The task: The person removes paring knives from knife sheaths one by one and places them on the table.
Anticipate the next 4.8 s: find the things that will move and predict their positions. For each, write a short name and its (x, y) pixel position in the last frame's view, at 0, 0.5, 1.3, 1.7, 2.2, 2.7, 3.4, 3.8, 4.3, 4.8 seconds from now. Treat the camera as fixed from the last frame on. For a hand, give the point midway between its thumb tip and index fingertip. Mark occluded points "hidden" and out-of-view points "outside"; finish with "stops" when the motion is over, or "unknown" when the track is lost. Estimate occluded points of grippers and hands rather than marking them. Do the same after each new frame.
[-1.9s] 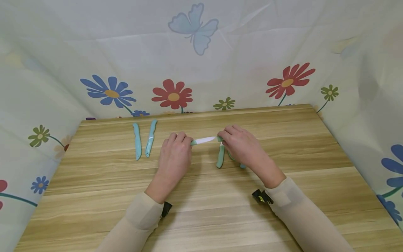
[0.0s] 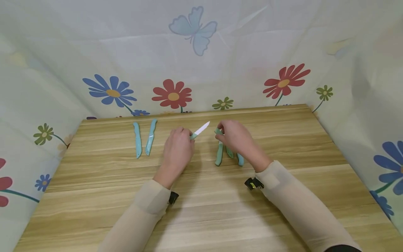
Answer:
green-handled paring knife: (193, 136) (197, 140) (205, 145) (209, 143) (209, 142) (209, 144) (208, 145) (215, 138) stops
green knife sheath: (219, 132) (216, 143) (213, 151) (214, 151) (213, 151) (214, 153) (214, 150) (217, 146) stops
left hand: (189, 139) (192, 140) (197, 144) (199, 144) (200, 145) (201, 145) (200, 145) (194, 139) (185, 134) (170, 127)
right hand: (212, 133) (209, 133) (209, 138) (209, 138) (210, 139) (210, 138) (213, 137) (209, 134) (207, 136) (201, 140)

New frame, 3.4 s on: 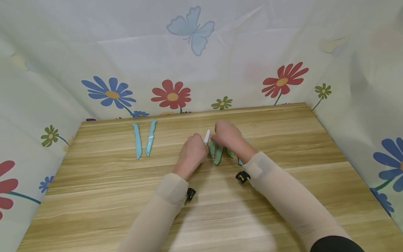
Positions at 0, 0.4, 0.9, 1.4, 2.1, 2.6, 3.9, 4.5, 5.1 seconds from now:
blue-handled paring knife: (152, 133) (152, 133) (152, 133) (152, 133) (152, 133) (161, 132) (170, 135) (169, 137) (176, 129)
blue knife sheath: (149, 146) (149, 146) (149, 146) (149, 146) (149, 146) (150, 145) (170, 149) (170, 147) (179, 141)
left hand: (200, 145) (193, 139) (185, 134) (170, 127) (151, 121) (152, 124) (153, 131) (153, 130) (156, 125)
right hand: (212, 137) (208, 134) (206, 135) (201, 140) (184, 150) (179, 153) (172, 158) (175, 154) (183, 148)

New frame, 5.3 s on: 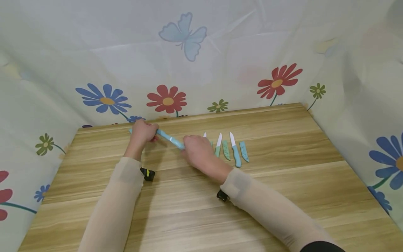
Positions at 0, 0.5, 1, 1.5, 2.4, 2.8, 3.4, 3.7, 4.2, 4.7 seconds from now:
blue-handled paring knife: (167, 137) (175, 134) (184, 135) (191, 137) (195, 140) stops
blue knife sheath: (178, 144) (188, 140) (198, 139) (207, 138) (210, 138) stops
left hand: (152, 127) (157, 125) (165, 127) (173, 133) (175, 137) (177, 138) (178, 138) (181, 136) (188, 138) (189, 140)
right hand: (182, 150) (192, 145) (202, 142) (209, 140) stops

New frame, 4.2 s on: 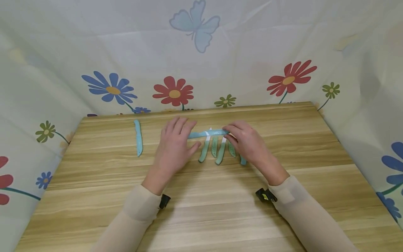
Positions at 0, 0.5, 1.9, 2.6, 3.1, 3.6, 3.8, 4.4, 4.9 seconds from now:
blue knife sheath: (218, 132) (217, 132) (213, 137) stops
left hand: (194, 133) (195, 135) (196, 138) stops
right hand: (219, 133) (218, 133) (208, 138) (209, 138) stops

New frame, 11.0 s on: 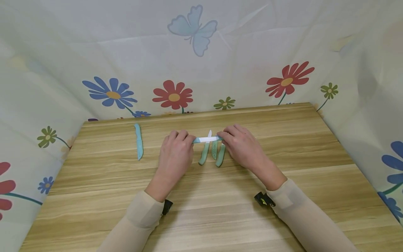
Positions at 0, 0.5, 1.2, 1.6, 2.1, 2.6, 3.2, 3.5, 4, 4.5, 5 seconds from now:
blue-handled paring knife: (197, 141) (194, 139) (188, 137) (183, 136) (181, 136) (180, 137) (183, 138) (186, 140) (189, 141) (192, 143) (192, 143)
blue knife sheath: (220, 139) (222, 136) (222, 136) (220, 134) (211, 132) (206, 140) (198, 144) (197, 146) (198, 147) stops
left hand: (189, 140) (185, 139) (180, 139) (177, 138) (176, 139) (176, 140) (178, 142) (180, 144) (183, 146) (184, 148) (186, 148)
right hand: (216, 138) (218, 136) (218, 137) (213, 135) (204, 133) (198, 131) (194, 133) (196, 135) (196, 139) stops

